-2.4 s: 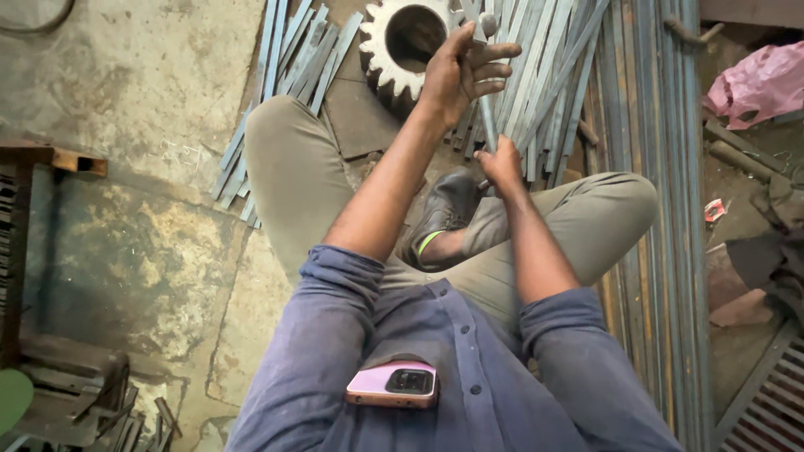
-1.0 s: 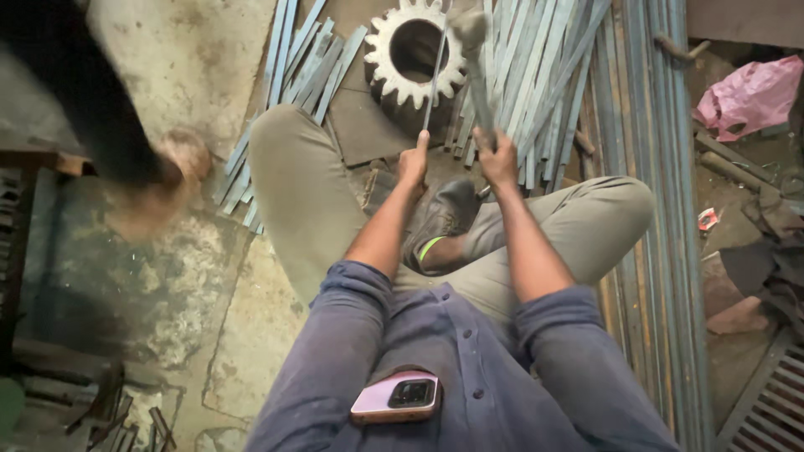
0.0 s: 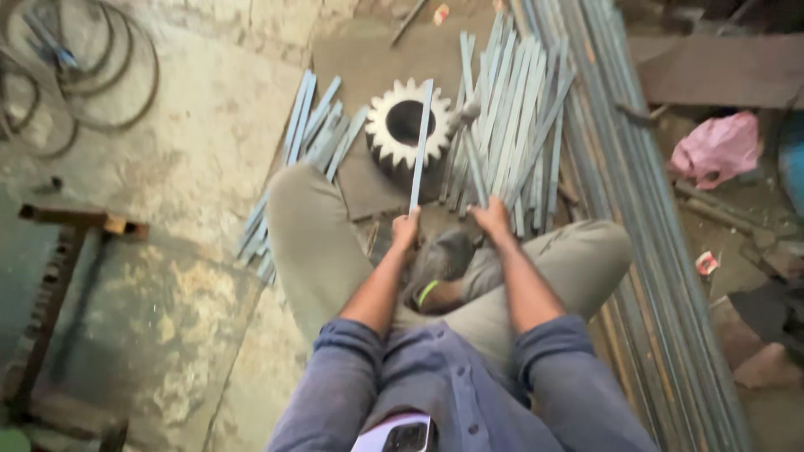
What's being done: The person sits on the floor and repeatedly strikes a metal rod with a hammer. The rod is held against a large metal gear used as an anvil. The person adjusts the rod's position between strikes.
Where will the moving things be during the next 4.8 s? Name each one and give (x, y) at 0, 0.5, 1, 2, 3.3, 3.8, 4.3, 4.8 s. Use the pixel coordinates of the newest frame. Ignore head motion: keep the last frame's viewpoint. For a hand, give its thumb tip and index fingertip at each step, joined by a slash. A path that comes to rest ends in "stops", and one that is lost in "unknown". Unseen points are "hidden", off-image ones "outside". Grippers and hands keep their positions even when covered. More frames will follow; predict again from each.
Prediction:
steel hammer: (475, 161) (463, 167) (461, 169) (467, 189) (467, 180) (474, 158) (475, 152) (467, 193)
flat metal strip: (422, 146) (426, 129) (437, 110) (441, 93) (442, 95) (435, 112) (430, 104) (428, 116)
left hand: (420, 205)/(421, 221) (424, 198)/(423, 201) (434, 161)/(443, 151) (436, 124)/(458, 120) (439, 114)/(458, 124) (417, 191)/(414, 192) (408, 187)/(407, 188) (425, 176)/(412, 184)
right hand: (464, 205)/(475, 203) (461, 210)/(472, 207) (460, 215)/(470, 213) (460, 214)/(470, 208) (461, 216)/(470, 218) (466, 199)/(478, 210) (466, 194)/(479, 199) (443, 220)/(458, 228)

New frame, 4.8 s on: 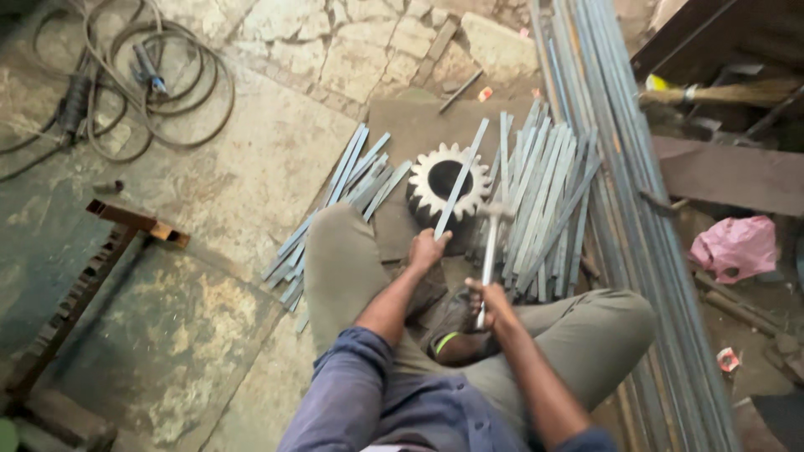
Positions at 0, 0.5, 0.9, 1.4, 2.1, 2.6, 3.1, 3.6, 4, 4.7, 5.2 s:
steel hammer: (490, 255) (458, 291) (461, 284) (471, 274) (472, 262) (466, 265) (460, 271) (466, 279) (470, 290) (467, 287) (461, 277)
flat metal strip: (461, 180) (529, 194) hidden hidden hidden hidden hidden hidden hidden hidden hidden
flat metal strip: hidden hidden hidden hidden (356, 185) (404, 150) (473, 180) (452, 187) (459, 201) (452, 177) (454, 177)
left hand: (451, 233)/(437, 239) (507, 242)/(494, 225) (424, 184)/(410, 184) (358, 223)/(332, 218) (345, 229)/(336, 226) (406, 202)/(401, 206) (444, 235)/(444, 250) (438, 246)/(439, 255) (445, 259)/(445, 267) (441, 235)/(435, 238) (438, 240)/(440, 254)
right hand: (464, 278)/(477, 288) (438, 295)/(443, 307) (450, 296)/(452, 299) (472, 280)/(473, 271) (465, 259)/(467, 257) (458, 260)/(460, 256) (451, 271)/(453, 266) (452, 280)/(453, 275) (462, 291)/(462, 284) (458, 290)/(458, 282) (454, 278)/(453, 273)

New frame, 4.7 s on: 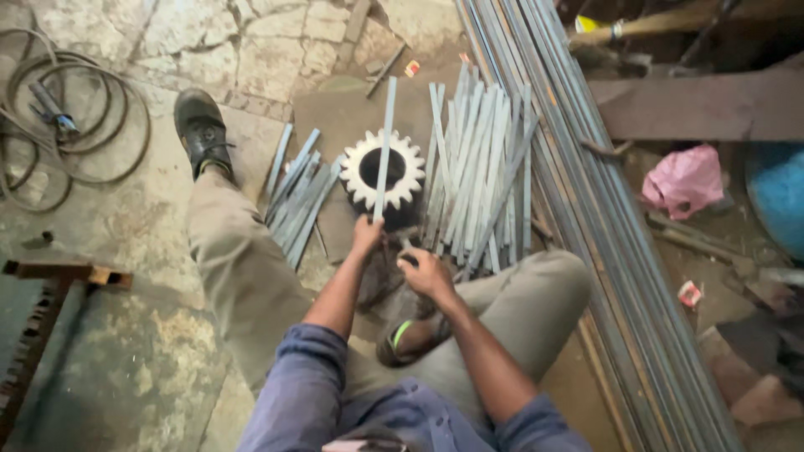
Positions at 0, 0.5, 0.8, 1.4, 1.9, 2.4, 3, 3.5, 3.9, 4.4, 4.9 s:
steel hammer: (410, 257) (401, 249) (401, 247) (401, 251) (408, 271) (417, 259) (414, 171) (435, 196) (435, 197) (432, 193) (443, 168)
flat metal strip: (384, 151) (387, 150) (386, 146) (392, 103) (381, 106) (387, 149) (379, 166) (379, 159) (385, 121) (385, 160) (404, 153)
left hand: (384, 211)/(380, 215) (383, 216)/(387, 230) (388, 189)/(397, 191) (397, 127)/(408, 132) (384, 123)/(405, 121) (391, 172)/(399, 177) (370, 214)/(373, 227) (383, 183)/(392, 192) (383, 126)/(396, 131) (393, 184)/(399, 192) (397, 187)/(366, 215)
right hand: (400, 262)/(401, 254) (393, 251)/(394, 247) (396, 261)/(397, 256) (396, 273)/(400, 252) (400, 264)/(414, 260) (414, 262)/(411, 271) (411, 196)/(420, 178) (433, 215)/(443, 217) (431, 216)/(441, 220) (444, 208)/(434, 231) (448, 200)/(440, 213)

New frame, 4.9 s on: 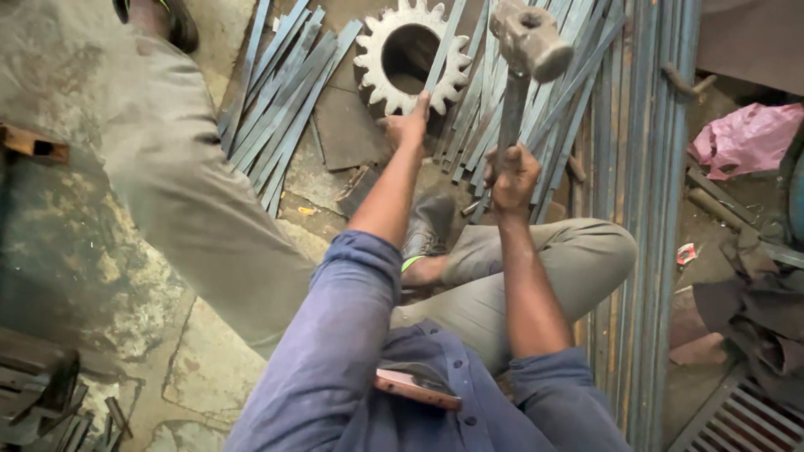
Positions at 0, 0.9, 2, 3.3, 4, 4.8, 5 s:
steel hammer: (515, 100) (476, 111) (484, 125) (494, 79) (504, 42) (480, 104) (473, 122)
flat metal strip: (445, 44) (443, 61) (479, 31) (434, 88) (425, 102) (431, 77) (444, 72)
left hand: (428, 93)/(380, 121) (418, 129)/(404, 139) (471, 35)/(490, 50) (411, 168)/(404, 174) (402, 180)/(401, 192) (416, 161)/(408, 161) (443, 116)/(451, 102)
right hand: (513, 152)/(491, 158) (478, 145)/(483, 161) (481, 149)/(482, 173) (496, 112)/(482, 131) (500, 61)/(490, 82) (478, 136)/(485, 146) (468, 156)/(475, 165)

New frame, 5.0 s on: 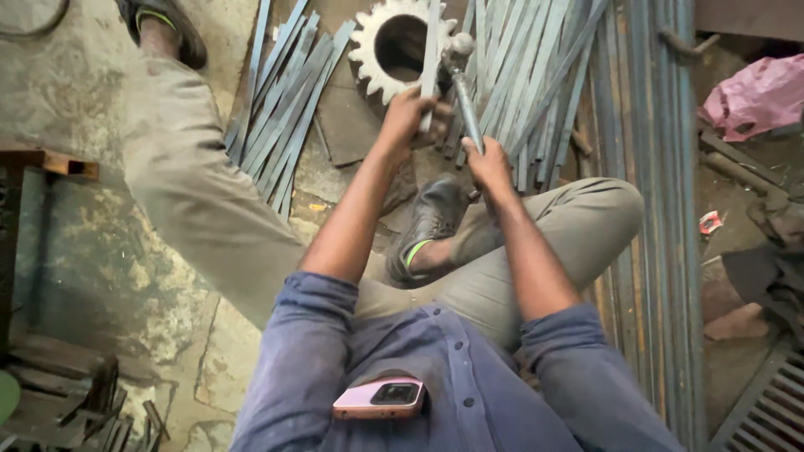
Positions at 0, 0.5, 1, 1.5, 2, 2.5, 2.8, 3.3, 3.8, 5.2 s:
steel hammer: (466, 107) (475, 125) (473, 126) (478, 113) (524, 73) (489, 52) (497, 47) (466, 101) (479, 109) (517, 69)
flat metal strip: (431, 60) (473, 33) (470, 31) (450, 37) (423, 60) (418, 74) (412, 106) (411, 84) (457, 26) (423, 63)
left hand: (434, 102)/(441, 89) (458, 27)/(487, 37) (457, 26)/(486, 31) (432, 37)/(465, 53) (407, 133)/(403, 136) (395, 177)/(390, 171) (387, 215)/(383, 213) (409, 172)/(394, 165) (449, 39)/(478, 42) (409, 128)/(402, 118)
right hand: (465, 140)/(474, 149) (468, 143)/(476, 153) (465, 144)/(473, 155) (486, 129)/(474, 157) (513, 114)/(496, 108) (493, 94)/(485, 112) (494, 82)/(489, 89) (466, 136)/(482, 139) (467, 136)/(480, 151) (517, 116)/(496, 124)

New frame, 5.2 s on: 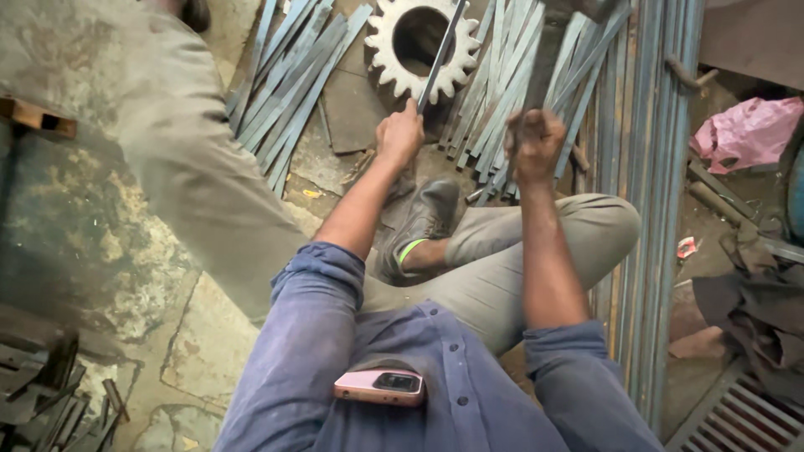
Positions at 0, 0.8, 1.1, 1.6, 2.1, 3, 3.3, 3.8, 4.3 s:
steel hammer: (543, 69) (536, 35) (488, 69) (484, 96) (488, 109) (489, 111) (493, 83) (484, 82) (432, 201)
flat metal strip: (441, 53) (436, 73) (437, 97) (460, 33) (491, 6) (489, 3) (438, 57) (445, 43) (495, 43)
left hand: (419, 118)/(412, 107) (401, 175)/(398, 157) (399, 182)/(397, 168) (457, 70)/(471, 83) (485, 3)/(512, 22) (478, 1)/outside (434, 89)/(435, 103) (421, 100)/(419, 128) (474, 98)/(452, 96)
right hand: (537, 116)/(513, 123) (523, 73)/(517, 84) (474, 117)/(489, 121) (477, 138)/(486, 134) (477, 137)/(488, 140) (476, 141)/(488, 145) (476, 123)/(486, 137) (468, 119)/(482, 134) (413, 209)/(421, 219)

